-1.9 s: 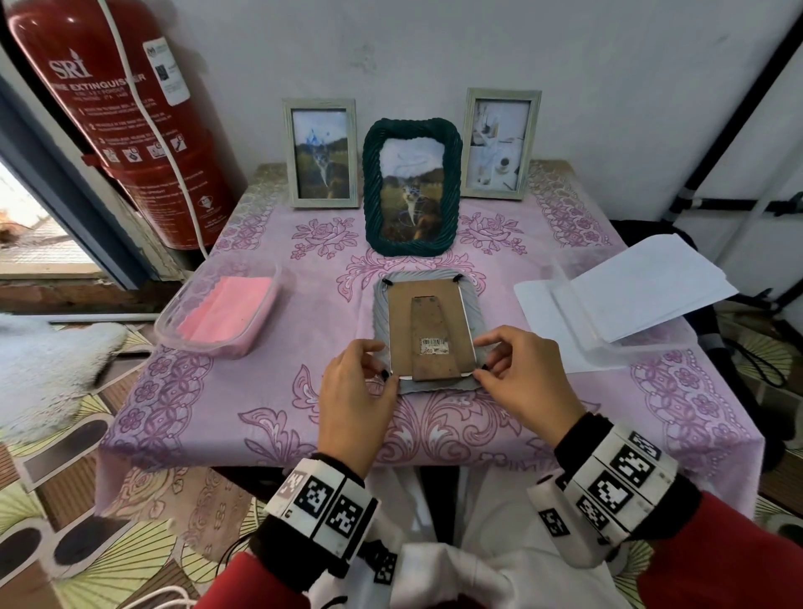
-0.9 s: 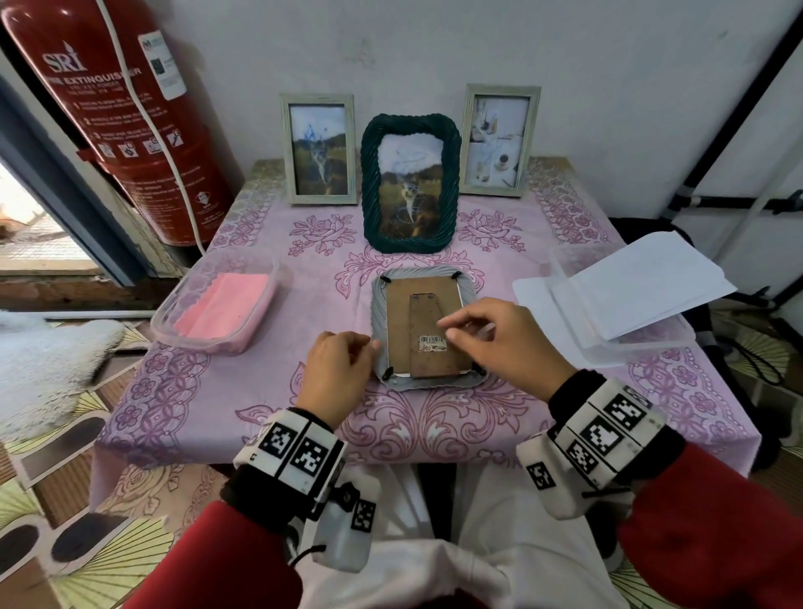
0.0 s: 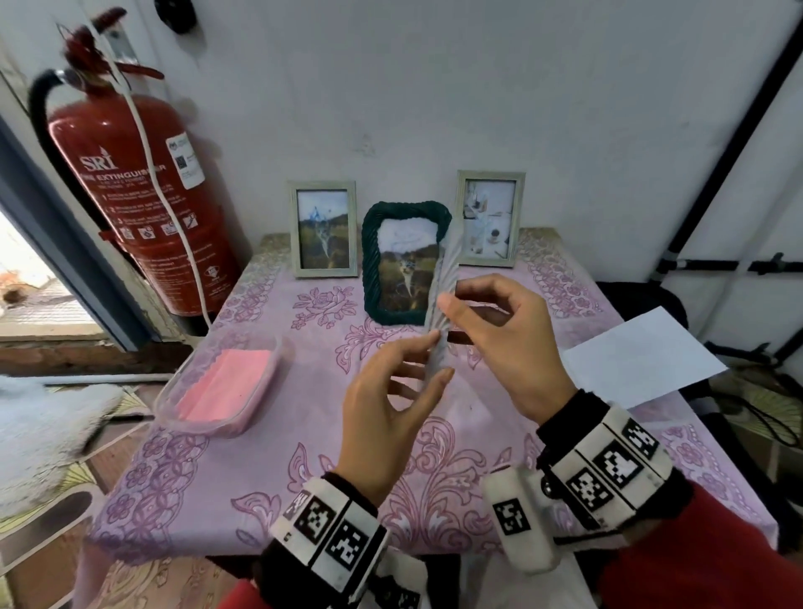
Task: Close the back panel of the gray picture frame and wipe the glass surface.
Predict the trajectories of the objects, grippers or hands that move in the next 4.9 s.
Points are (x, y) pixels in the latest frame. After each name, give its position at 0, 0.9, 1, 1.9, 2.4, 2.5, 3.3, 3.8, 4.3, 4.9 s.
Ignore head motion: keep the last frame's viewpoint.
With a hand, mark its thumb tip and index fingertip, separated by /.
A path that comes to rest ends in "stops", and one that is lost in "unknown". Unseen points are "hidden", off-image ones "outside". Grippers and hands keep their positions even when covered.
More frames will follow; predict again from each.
gray picture frame: (443, 299) (410, 390) (404, 396) (403, 412) (404, 411) (403, 411) (405, 416) (404, 412) stops
pink cloth: (226, 385) (226, 385) (226, 385) (244, 379) (236, 357) (232, 334) (407, 396) (387, 403) (417, 382) (414, 401)
left hand: (450, 373)/(442, 336) (366, 385)/(355, 352) (363, 389)/(350, 358) (248, 398)/(243, 368) (230, 363)/(230, 347) (234, 339)/(231, 321) (401, 399)/(393, 361) (376, 459)/(377, 361) stops
right hand: (446, 298)/(450, 293) (445, 387)/(455, 360) (438, 400)/(444, 368) (438, 411)/(444, 371) (436, 410)/(444, 371) (436, 410)/(444, 371) (444, 389)/(452, 360) (377, 415)/(379, 390) (417, 400)/(418, 389) (413, 425)/(420, 418)

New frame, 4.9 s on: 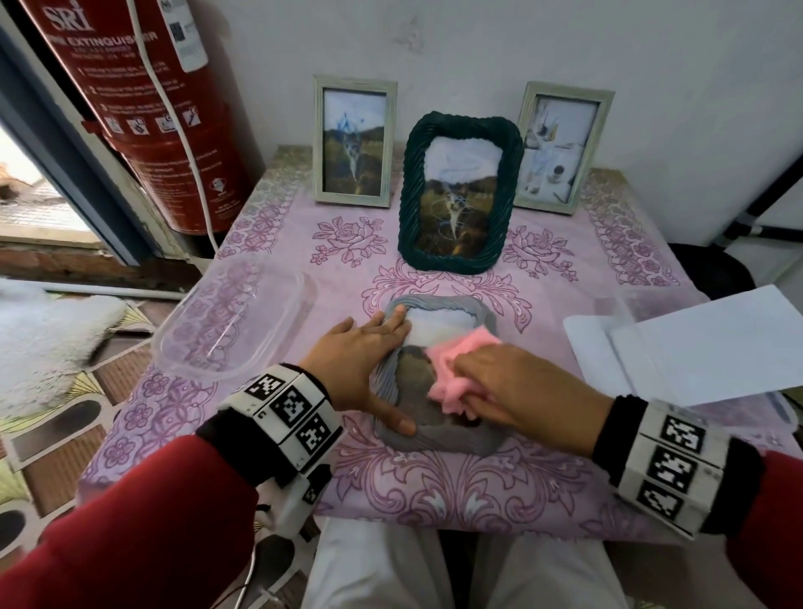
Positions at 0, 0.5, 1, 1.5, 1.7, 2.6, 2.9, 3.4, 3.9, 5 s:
pink cloth: (458, 368) (428, 392) (452, 339) (455, 372) (446, 348) (453, 327) (426, 352) (483, 395) (465, 331) (500, 344)
left hand: (410, 428)/(415, 314) (410, 425)/(415, 315) (412, 430)/(416, 315) (410, 429)/(415, 314) (412, 430)/(417, 314) (421, 430)/(413, 288) (421, 431)/(405, 287) (415, 429)/(408, 294) (420, 428)/(412, 295) (482, 333)/(472, 302)
right hand: (454, 394)/(461, 386) (437, 424)/(436, 414) (449, 359)/(453, 353) (458, 396)/(463, 390) (445, 369)/(449, 365) (449, 343)/(449, 340) (425, 379)/(424, 374) (496, 409)/(497, 412) (468, 353)/(457, 336) (533, 326)/(508, 304)

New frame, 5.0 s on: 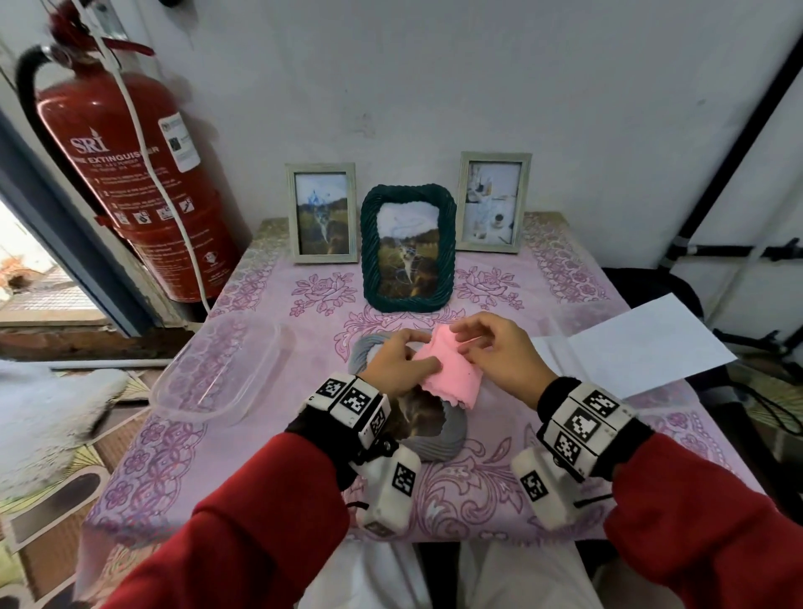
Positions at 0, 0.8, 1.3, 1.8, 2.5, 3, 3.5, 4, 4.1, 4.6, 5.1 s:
gray picture frame: (412, 402) (407, 396) (406, 396) (404, 395) (405, 395) (409, 394) (421, 369) (432, 350) (436, 344) (452, 340) (492, 307)
pink cloth: (449, 367) (298, 323) (231, 372) (245, 377) (235, 383) stops
left hand: (435, 359)/(427, 334) (284, 319)/(277, 303) (224, 376)/(224, 354) (244, 379)/(233, 357) (344, 343)/(341, 347) (376, 377)/(353, 366) (385, 357)/(374, 338) (390, 343)/(380, 317) (392, 340)/(382, 313) (405, 332)/(400, 304) (442, 291)/(440, 257)
right hand: (476, 348)/(454, 332) (421, 404)/(435, 346) (425, 404)/(434, 348) (426, 404)/(434, 350) (427, 405)/(436, 352) (435, 397)/(451, 352) (457, 353)/(467, 326) (473, 333)/(483, 301) (475, 327)/(485, 295) (493, 305)/(496, 281) (525, 289)/(524, 259)

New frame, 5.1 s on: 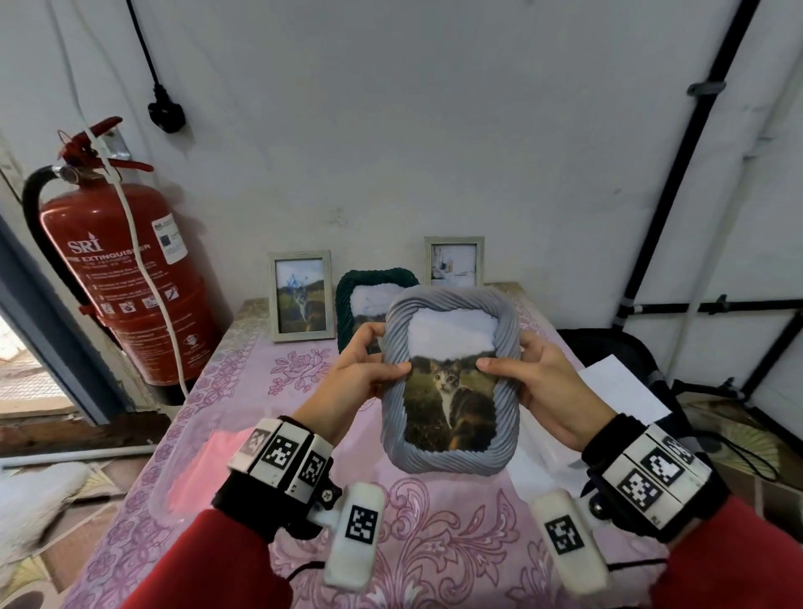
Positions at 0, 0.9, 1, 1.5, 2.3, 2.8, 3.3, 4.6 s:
gray picture frame: (450, 379) (520, 265) (523, 269) (523, 297) (522, 308) (521, 302) (520, 310) (519, 310)
left hand: (406, 368)/(402, 337) (485, 263)/(479, 240) (489, 268)/(482, 247) (496, 299)/(489, 281) (497, 308)/(488, 290) (495, 280)/(495, 265) (494, 287)/(491, 271) (482, 270)/(479, 240)
right hand: (478, 362)/(474, 335) (557, 209)/(556, 211) (551, 230)/(551, 213) (548, 268)/(547, 251) (549, 281)/(550, 264) (548, 275)/(549, 259) (548, 281)/(549, 265) (572, 228)/(555, 221)

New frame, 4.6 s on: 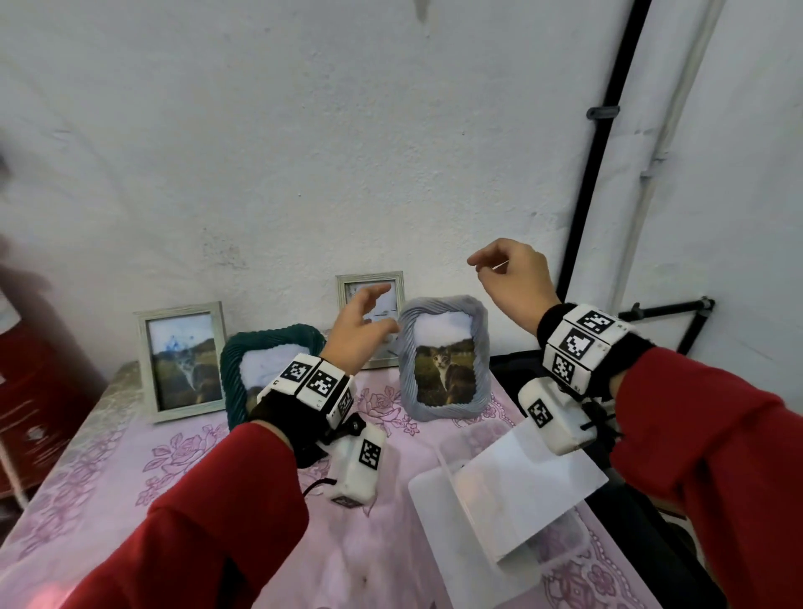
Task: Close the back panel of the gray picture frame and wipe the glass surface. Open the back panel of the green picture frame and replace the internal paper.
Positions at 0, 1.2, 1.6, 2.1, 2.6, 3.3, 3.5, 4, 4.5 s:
green picture frame: (270, 373) (279, 397) (270, 392) (268, 421) (262, 501) (258, 502) (267, 496) (294, 541) (310, 571)
left hand: (395, 323)/(390, 286) (246, 414)/(230, 389) (230, 413)/(222, 388) (211, 442)/(207, 400) (314, 506)/(293, 438) (241, 495)/(231, 450) (205, 499)/(196, 456) (221, 539)/(217, 503) (245, 578)/(238, 544)
right hand: (489, 270)/(470, 263) (322, 399)/(331, 367) (318, 392)/(324, 358) (331, 395)/(327, 359) (334, 452)/(335, 413) (318, 488)/(307, 453) (330, 478)/(345, 430) (362, 510)/(367, 468) (369, 546)/(371, 504)

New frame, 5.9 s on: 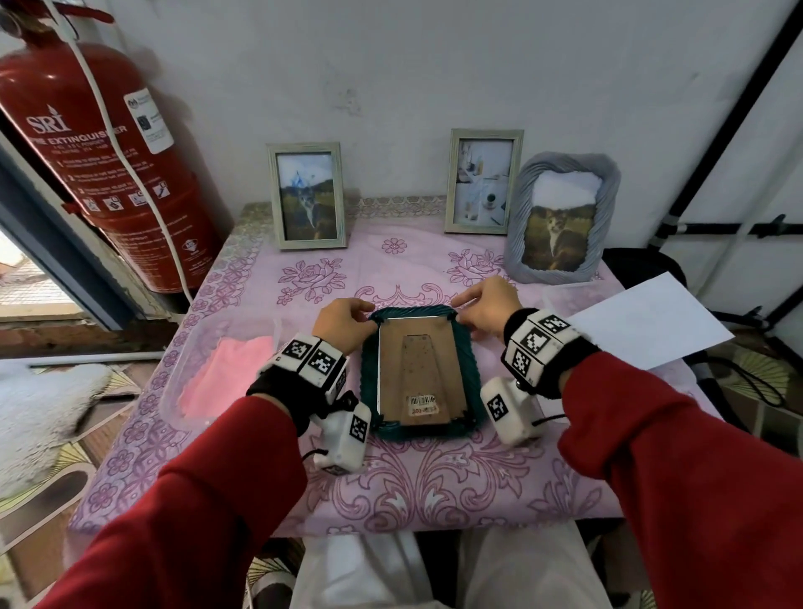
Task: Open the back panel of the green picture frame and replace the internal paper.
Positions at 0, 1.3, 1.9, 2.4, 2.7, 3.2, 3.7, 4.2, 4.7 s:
left hand: (374, 321)/(374, 308) (371, 321)/(373, 315) (353, 317)/(369, 309) (384, 392)/(362, 360) (391, 414)/(364, 362) (384, 410)/(371, 362) (387, 408)/(383, 363) (381, 405)/(379, 361) (371, 403)/(366, 359)
right hand: (463, 317)/(452, 308) (453, 321)/(453, 315) (462, 313)/(457, 310) (464, 382)/(475, 356) (454, 403)/(461, 360) (457, 405)/(466, 357) (462, 404)/(471, 354) (467, 402)/(467, 355) (478, 400)/(470, 355)

